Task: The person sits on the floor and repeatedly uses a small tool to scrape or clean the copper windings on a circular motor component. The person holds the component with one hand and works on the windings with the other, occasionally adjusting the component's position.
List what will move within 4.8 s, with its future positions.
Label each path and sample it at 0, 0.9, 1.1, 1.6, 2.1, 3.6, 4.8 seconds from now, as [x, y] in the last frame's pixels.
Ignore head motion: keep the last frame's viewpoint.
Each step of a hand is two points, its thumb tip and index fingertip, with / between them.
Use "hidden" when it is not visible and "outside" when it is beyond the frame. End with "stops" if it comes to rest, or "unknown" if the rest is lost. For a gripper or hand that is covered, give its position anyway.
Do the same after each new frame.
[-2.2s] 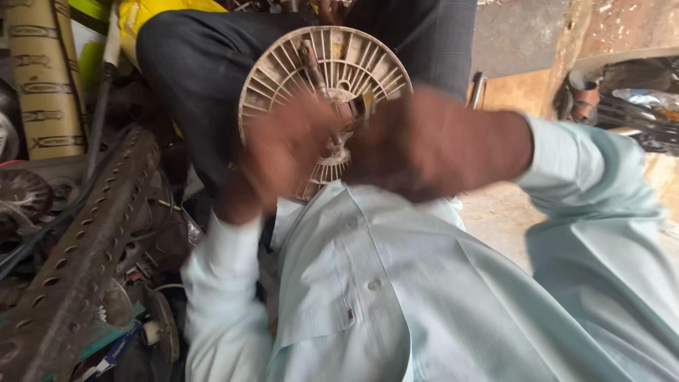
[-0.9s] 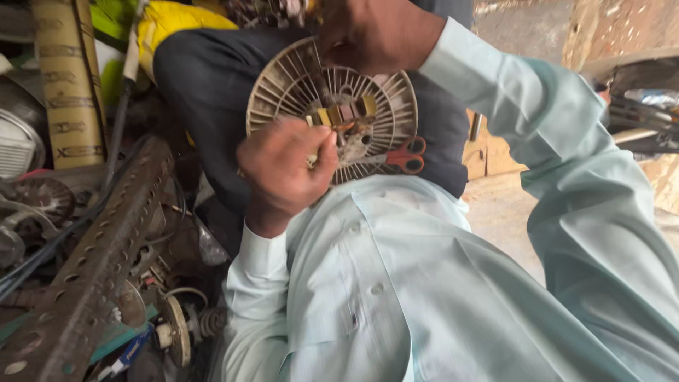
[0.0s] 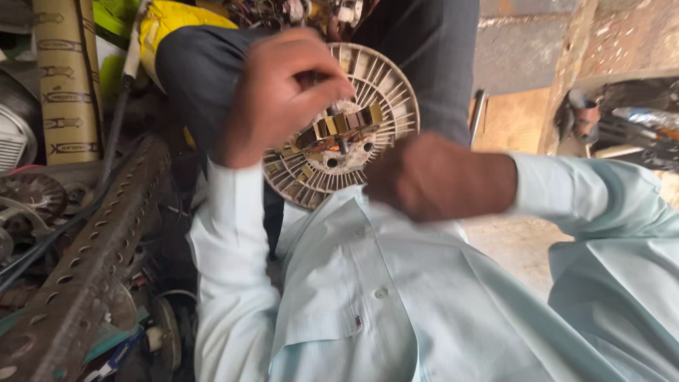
left hand: [341, 96]/[332, 87] [339, 112]/[327, 110] [345, 91]/[334, 79] [348, 98]/[332, 88] [341, 101]/[329, 99] [347, 157]/[346, 149] [348, 150]/[346, 146]
right hand: [399, 167]/[400, 164] [354, 56]/[344, 51] [387, 152]/[375, 150] [387, 89]/[392, 85] [363, 54]/[361, 49] [384, 154]/[367, 146] [375, 138]/[362, 133]

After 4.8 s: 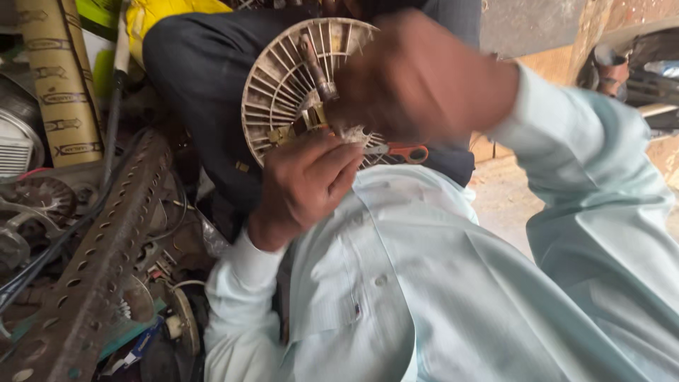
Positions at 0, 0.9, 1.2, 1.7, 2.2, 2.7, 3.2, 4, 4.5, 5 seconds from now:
small motor armature with shaft and copper windings: [321, 110] [333, 111] [334, 112] [322, 104] [333, 107] [329, 108] [324, 116] [351, 95] [400, 136] [400, 136]
left hand: [338, 139]/[336, 135] [355, 72]/[335, 59] [343, 142]/[340, 136] [339, 141]/[338, 131] [316, 80]/[306, 73] [332, 73]/[322, 65] [342, 76]/[328, 65] [351, 112]/[346, 102] [381, 120]/[367, 109] [428, 162]/[421, 141]
right hand: [366, 124]/[352, 120] [392, 79]/[385, 71] [354, 93]/[343, 82] [362, 126]/[353, 124] [384, 165]/[380, 160] [392, 132]/[388, 120] [373, 59]/[368, 46] [388, 134]/[374, 129] [499, 59]/outside [484, 79]/[520, 26]

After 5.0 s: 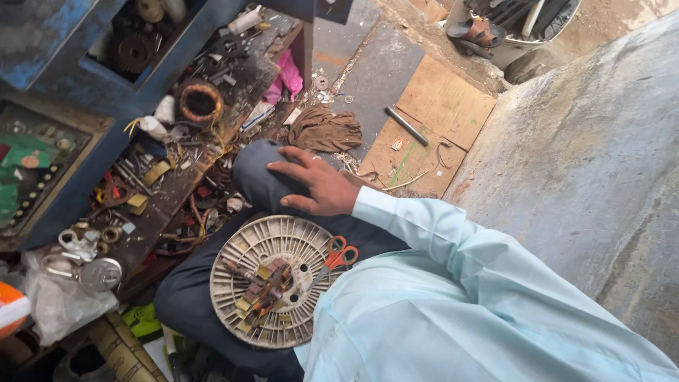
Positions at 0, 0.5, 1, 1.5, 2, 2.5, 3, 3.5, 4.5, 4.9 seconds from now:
small motor armature with shaft and copper windings: [267, 286] [267, 286] [267, 286] [267, 286] [267, 286] [265, 303] [263, 312] [269, 301] [251, 308] [233, 289]
left hand: [284, 294]/[271, 285] [292, 290]/[277, 272] [262, 257]/[253, 234] [260, 243]/[242, 246] [253, 243]/[239, 244] [264, 327]/[258, 315] [255, 305]/[245, 298] [260, 296]/[256, 293] [254, 319]/[240, 324] [228, 305]/[210, 307]
right hand: [286, 204]/[272, 167] [286, 212]/[271, 175] [369, 201]/[363, 184] [374, 212]/[373, 189] [365, 200]/[376, 212] [362, 206]/[376, 215] [357, 208]/[372, 213] [350, 199]/[366, 205] [267, 303]/[259, 294] [248, 274]/[235, 266]

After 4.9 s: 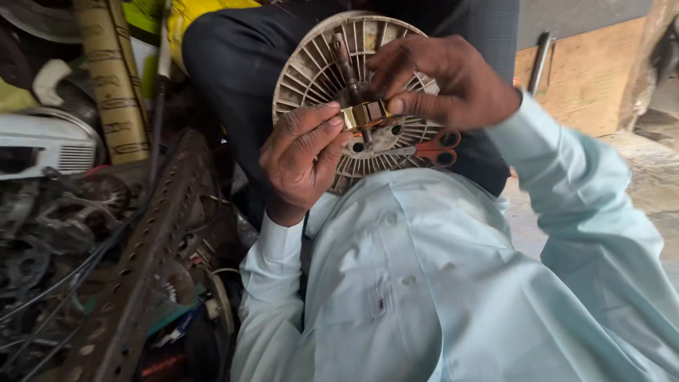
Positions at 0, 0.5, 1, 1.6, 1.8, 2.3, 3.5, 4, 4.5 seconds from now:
small motor armature with shaft and copper windings: [364, 112] [323, 143] [315, 157] [308, 145] [315, 147] [315, 156] [317, 155] [314, 149] [312, 162]
left hand: [354, 128]/[341, 114] [327, 161]/[317, 149] [283, 146]/[285, 137] [311, 114]/[296, 110] [310, 170]/[303, 164] [300, 121]/[287, 121] [308, 154]/[299, 148] [310, 126]/[299, 122] [310, 129]/[301, 123]
right hand: [392, 108]/[384, 86] [335, 141]/[302, 133] [295, 131]/[288, 114] [371, 112]/[359, 109] [369, 186]/[353, 186] [367, 190]/[347, 194] [369, 193]/[356, 191] [367, 176]/[350, 177] [358, 139]/[345, 142]

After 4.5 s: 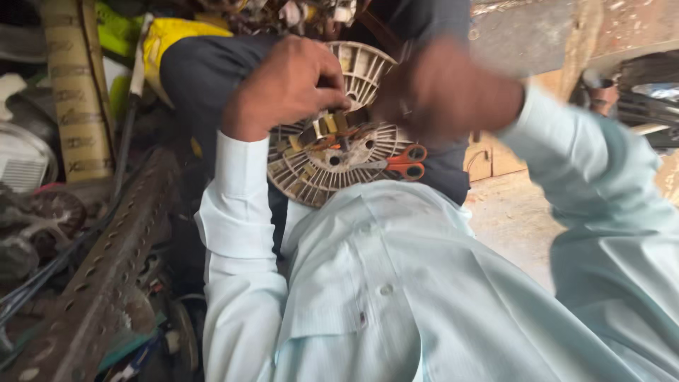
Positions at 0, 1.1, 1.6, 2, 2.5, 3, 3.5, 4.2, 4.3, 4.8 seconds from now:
small motor armature with shaft and copper windings: [337, 124] [339, 123] [329, 113] [345, 123] [337, 123] [346, 101] [347, 112] [354, 110] [338, 116] [357, 100]
left hand: [351, 85]/[344, 75] [356, 77]/[336, 74] [421, 137]/[427, 126] outside/[318, 11] [342, 73]/[335, 71] [333, 120]/[322, 116] [340, 135]/[336, 131] [339, 97]/[322, 98] [352, 79]/[338, 71] [345, 78]/[327, 77]

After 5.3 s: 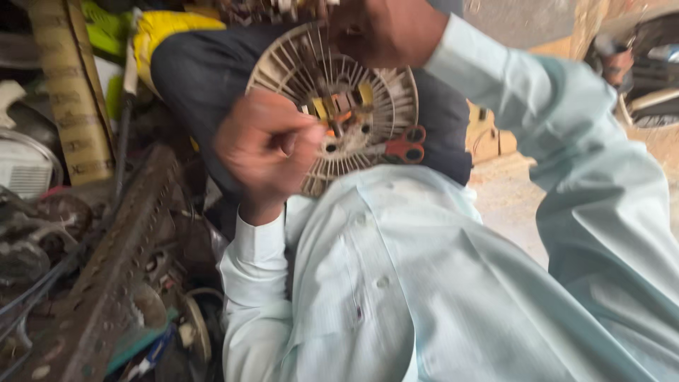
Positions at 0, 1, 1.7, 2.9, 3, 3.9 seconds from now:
small motor armature with shaft and copper windings: [338, 103] [324, 114] [332, 115] [314, 123] [328, 110] [336, 114]
left hand: [323, 129]/[310, 129] [344, 148]/[342, 143] [332, 136]/[318, 142] [330, 150]/[321, 152] [317, 135]/[307, 138] [326, 80]/[316, 72]
right hand: [337, 61]/[328, 53] [360, 145]/[348, 137] [330, 75]/[321, 73] [353, 112]/[324, 106] [320, 69]/[310, 65] [379, 160]/[369, 160]

